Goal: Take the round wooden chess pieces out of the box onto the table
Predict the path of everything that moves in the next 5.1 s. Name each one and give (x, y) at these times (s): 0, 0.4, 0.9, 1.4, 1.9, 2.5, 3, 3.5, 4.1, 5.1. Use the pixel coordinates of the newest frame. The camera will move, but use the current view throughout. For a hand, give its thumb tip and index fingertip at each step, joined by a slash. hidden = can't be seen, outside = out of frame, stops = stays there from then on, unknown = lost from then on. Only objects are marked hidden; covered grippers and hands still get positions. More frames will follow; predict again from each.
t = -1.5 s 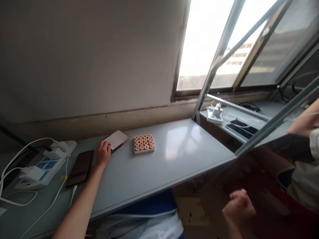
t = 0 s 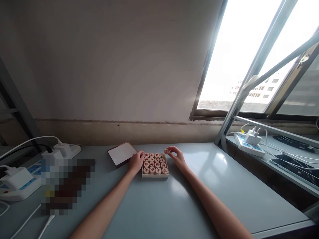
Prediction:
round wooden chess piece: (166, 151) (175, 154) hidden hidden hidden hidden hidden hidden hidden (193, 151)
round wooden chess piece: (162, 160) (162, 160) (165, 159) (176, 156) hidden hidden hidden hidden hidden (194, 154)
round wooden chess piece: (163, 165) (163, 165) (163, 165) (163, 165) (165, 164) hidden hidden hidden hidden (196, 158)
round wooden chess piece: (165, 171) (165, 171) (165, 171) (165, 171) (165, 171) (165, 171) (172, 163) hidden hidden (199, 162)
right hand: (167, 152)/(167, 150) (174, 151)/(174, 146) (164, 158)/(166, 157) (175, 154)/(177, 155) (165, 164)/(166, 162) (169, 164)/(167, 161) (171, 165)/(171, 163) (172, 156)/(172, 150) (186, 153)/(181, 146) (176, 154)/(172, 149)

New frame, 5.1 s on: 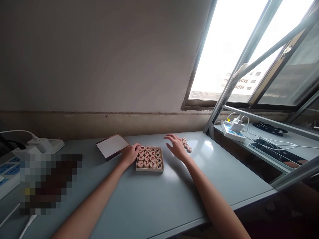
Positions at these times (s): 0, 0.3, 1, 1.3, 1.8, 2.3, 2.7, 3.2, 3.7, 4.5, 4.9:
round wooden chess piece: hidden (153, 154) (181, 140) (180, 143) (180, 143) (180, 143) (180, 143) (180, 143) hidden hidden hidden
round wooden chess piece: hidden (153, 158) (153, 158) (158, 155) (175, 147) (177, 146) (177, 146) hidden hidden hidden hidden
round wooden chess piece: (153, 164) (153, 164) (153, 164) (153, 164) (153, 164) (153, 164) (161, 159) (165, 154) hidden hidden hidden
right hand: (167, 143)/(164, 139) (156, 155)/(150, 150) (178, 141)/(178, 138) (155, 161)/(149, 157) (176, 145)/(177, 143) (156, 166)/(154, 163) (157, 167)/(154, 162) (164, 159)/(164, 154) (171, 147)/(170, 137) (179, 144)/(176, 140) (157, 151)/(151, 144)

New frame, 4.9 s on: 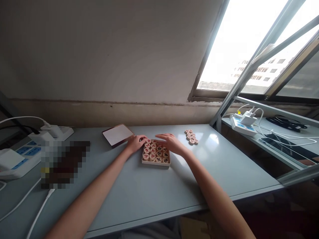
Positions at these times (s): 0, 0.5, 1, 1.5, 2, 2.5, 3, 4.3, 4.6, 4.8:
round wooden chess piece: (154, 143) (169, 133) (181, 135) hidden hidden hidden hidden hidden hidden hidden
round wooden chess piece: hidden hidden (154, 147) (157, 145) (189, 137) (188, 136) hidden hidden hidden hidden
round wooden chess piece: (152, 157) (152, 157) (152, 157) (152, 157) (152, 157) (152, 157) hidden (156, 157) (162, 155) (158, 158)
right hand: (161, 141)/(155, 135) (168, 134)/(168, 133) (179, 133)/(177, 133) (155, 150)/(151, 146) (186, 137)/(187, 134) (155, 158)/(151, 152) unknown

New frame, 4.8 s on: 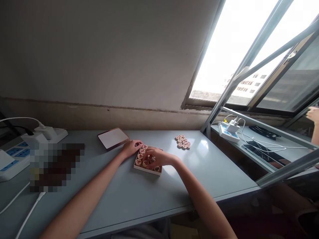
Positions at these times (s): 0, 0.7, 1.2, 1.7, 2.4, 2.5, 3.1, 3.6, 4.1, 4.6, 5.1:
round wooden chess piece: (151, 159) (179, 145) hidden hidden hidden hidden hidden hidden hidden hidden hidden
round wooden chess piece: hidden hidden hidden hidden (144, 148) (144, 148) (147, 146) (146, 147) (176, 139) stops
right hand: (149, 166)/(145, 160) (177, 150)/(175, 145) (172, 144)/(172, 142) (179, 148)/(182, 143) (179, 142)/(181, 138) (177, 141)/(178, 137) (146, 150)/(145, 145) (145, 150)/(144, 146) (175, 138)/(176, 136) (150, 150)/(148, 146) (145, 156)/(141, 149)

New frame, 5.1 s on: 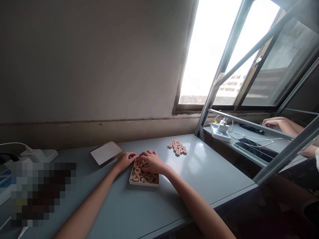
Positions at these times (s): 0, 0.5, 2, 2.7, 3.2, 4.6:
round wooden chess piece: (141, 162) (160, 149) hidden hidden hidden hidden
round wooden chess piece: (137, 171) (137, 171) (155, 152) hidden hidden hidden
right hand: (140, 168)/(136, 160) (159, 150)/(161, 148) (154, 156)/(154, 153) (167, 152)/(164, 148) (135, 177)/(131, 172) (151, 163)/(152, 158)

